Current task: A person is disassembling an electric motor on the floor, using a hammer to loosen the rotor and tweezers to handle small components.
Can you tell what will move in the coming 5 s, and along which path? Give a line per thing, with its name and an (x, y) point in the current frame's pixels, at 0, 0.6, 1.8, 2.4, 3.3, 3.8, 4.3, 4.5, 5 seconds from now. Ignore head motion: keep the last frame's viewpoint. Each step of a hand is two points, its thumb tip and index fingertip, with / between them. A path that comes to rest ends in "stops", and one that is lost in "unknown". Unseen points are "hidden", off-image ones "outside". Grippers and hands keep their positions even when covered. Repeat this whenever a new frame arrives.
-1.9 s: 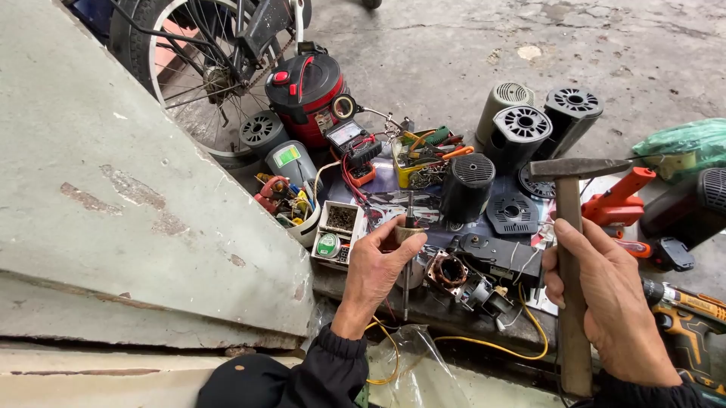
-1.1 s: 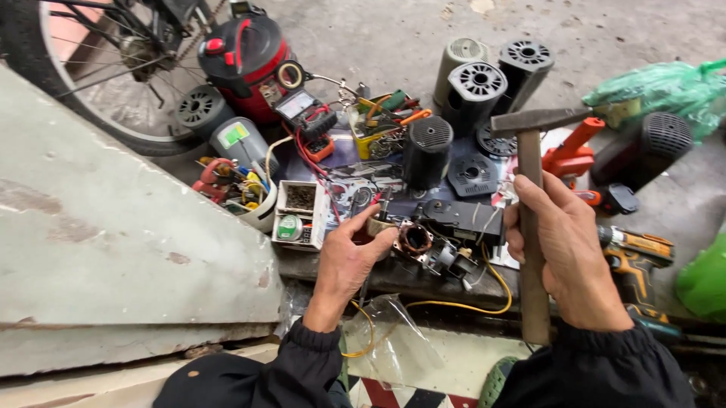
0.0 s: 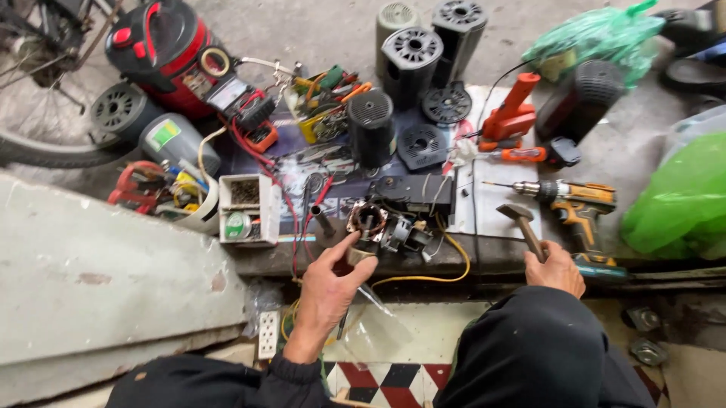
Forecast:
wooden-handled hammer: (530, 238) (524, 238) (526, 235) (528, 235) (473, 200) (408, 158) (342, 195) (326, 196) (320, 193)
motor rotor with steel shaft: (360, 258) (373, 281) (340, 253) (341, 249) (244, 191) (295, 192) (312, 208) stops
left hand: (373, 265)/(357, 236) (383, 295)/(378, 257) (334, 252)/(348, 248) (329, 250)/(344, 247) (257, 184)/(241, 185) (313, 194)/(293, 184) (331, 212)/(308, 200) (331, 213)/(308, 192) (331, 211)/(308, 192)

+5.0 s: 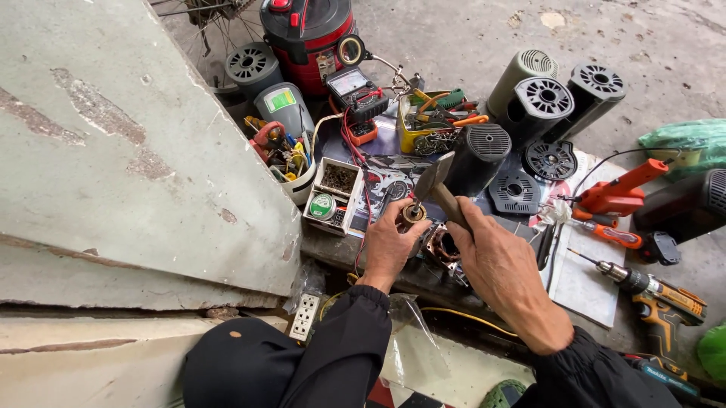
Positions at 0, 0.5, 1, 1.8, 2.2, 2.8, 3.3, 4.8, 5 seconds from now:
wooden-handled hammer: (450, 207) (549, 151) (629, 180) (583, 187) (594, 200) (580, 204) (586, 202) (576, 201) (575, 201)
motor rotor with steel shaft: (413, 214) (411, 213) (408, 213) (415, 205) (397, 153) (414, 210) (422, 225) stops
left hand: (431, 225)/(410, 200) (426, 225)/(409, 202) (422, 223)/(405, 202) (425, 221)/(413, 193) (408, 169)/(401, 152) (428, 217)/(412, 202) (435, 236)/(415, 212) stops
right hand: (450, 226)/(455, 200) (505, 183)/(525, 133) (614, 216)/(635, 176) (571, 210)/(588, 177) (579, 217)/(583, 193) (569, 222)/(573, 200) (575, 222)/(578, 200) (564, 221)/(574, 189) (563, 222)/(574, 189)

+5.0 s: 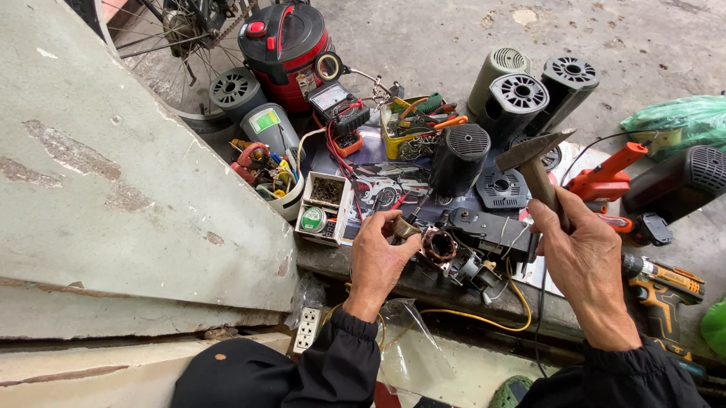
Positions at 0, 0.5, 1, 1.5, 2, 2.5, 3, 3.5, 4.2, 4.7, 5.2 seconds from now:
wooden-handled hammer: (543, 189) (542, 189) (540, 187) (537, 188) (513, 201) (474, 212) (432, 216) (440, 162) (599, 202) (585, 306) (597, 298)
motor rotor with steel shaft: (405, 229) (406, 228) (362, 182) (377, 188) (397, 220) (394, 224) (395, 223) (396, 223) (393, 221) (400, 212) (486, 239)
left hand: (417, 240)/(401, 216) (418, 237)/(400, 214) (375, 193)/(357, 178) (395, 203)/(374, 182) (410, 232)/(392, 211) (413, 235)/(394, 206) (415, 235)/(392, 211) (412, 233)/(392, 212) (410, 232)/(392, 212) (420, 225)/(395, 200) (497, 251)/(477, 225)
right hand: (534, 210)/(542, 178) (534, 210)/(542, 182) (533, 210)/(539, 181) (531, 213)/(536, 185) (507, 223)/(507, 195) (474, 230)/(475, 209) (433, 234)/(437, 208) (447, 195)/(447, 152) (589, 228)/(604, 203) (578, 317)/(588, 303) (605, 302)/(618, 288)

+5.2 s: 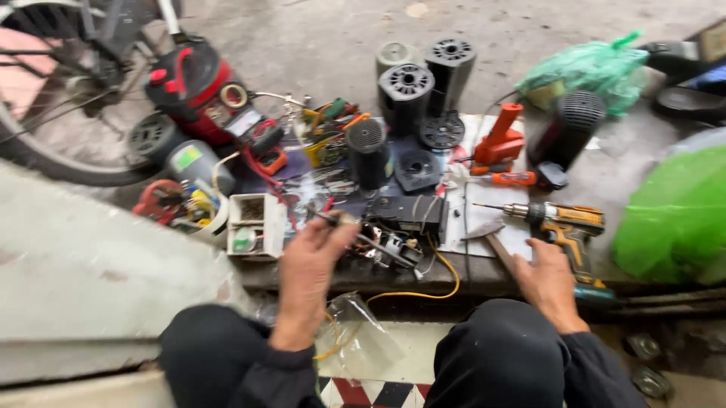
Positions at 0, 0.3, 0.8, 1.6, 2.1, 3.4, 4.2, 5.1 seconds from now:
wooden-handled hammer: (505, 256) (499, 272) stops
motor rotor with steel shaft: (344, 226) (389, 236) (392, 236) (367, 224) (378, 231) (351, 261) stops
left hand: (348, 234)/(341, 215) (390, 249)/(386, 226) (393, 245)/(389, 226) (358, 233)/(367, 215) (371, 238)/(375, 212) (330, 273)/(330, 260) (327, 273)/(329, 264) (335, 273)/(336, 261)
right hand: (515, 257)/(527, 242) (556, 243)/(567, 224) (501, 244)/(507, 219) (393, 234)/(372, 243) (387, 240)/(377, 241) (354, 271)/(350, 262) (354, 273)/(350, 267) (358, 267)/(345, 268)

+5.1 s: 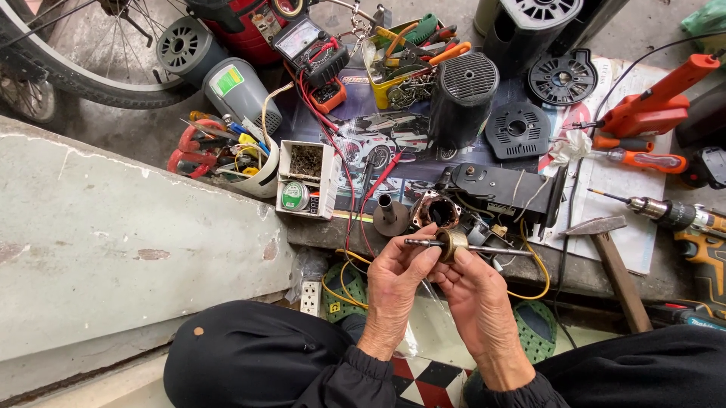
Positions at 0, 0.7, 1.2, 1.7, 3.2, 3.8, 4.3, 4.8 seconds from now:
wooden-handled hammer: (618, 272) (618, 272) (618, 272) (618, 272) (618, 272) (618, 272) (620, 257) (621, 243)
motor rotor with steel shaft: (454, 245) (495, 243) outside (719, 276) (525, 237) (458, 249) (354, 181) (370, 178)
small black spacer sleeve: (433, 243) (399, 218) (583, 200) (615, 172) (627, 173) stops
left hand: (432, 257)/(432, 239) (410, 233)/(403, 219) (592, 205)/(589, 194) (621, 177)/(624, 164) (428, 243)/(429, 224) (456, 284)/(451, 228) (365, 194)/(353, 163) (386, 191)/(366, 165)
right hand: (462, 253)/(441, 246) (507, 251)/(490, 244) outside (722, 285)/(711, 278) (533, 251)/(516, 232) (443, 268)/(464, 237) (579, 246)/(596, 202) (613, 268)/(622, 251)

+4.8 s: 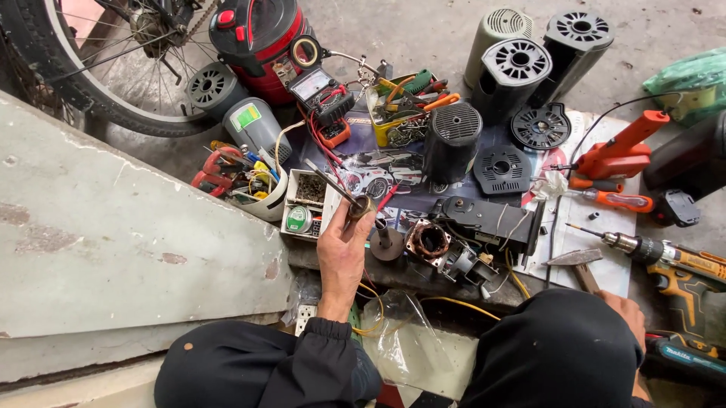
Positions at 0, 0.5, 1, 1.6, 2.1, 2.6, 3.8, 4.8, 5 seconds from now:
wooden-handled hammer: (590, 283) (587, 284) (640, 231) (391, 197) (365, 176) (411, 125) (603, 295) (692, 269) (692, 269)
motor rotor with steel shaft: (361, 207) (375, 219) (375, 220) (375, 219) (377, 218) (375, 216) (431, 239) (436, 247) (437, 245)
left hand: (373, 218)/(358, 196) (388, 232)/(368, 202) (391, 229)/(374, 207) (393, 229)/(371, 209) (394, 227)/(372, 207) (393, 227)/(371, 207) (427, 239)/(429, 236) (434, 248)/(434, 237) (436, 248)/(435, 235)
right hand: (585, 307)/(593, 291) (594, 308)/(600, 289) (626, 231)/(622, 210) (404, 203)/(405, 167) (408, 194)/(415, 170) (452, 135)/(471, 60) (586, 308)/(601, 306) (560, 242)/(573, 234) (597, 238)/(610, 230)

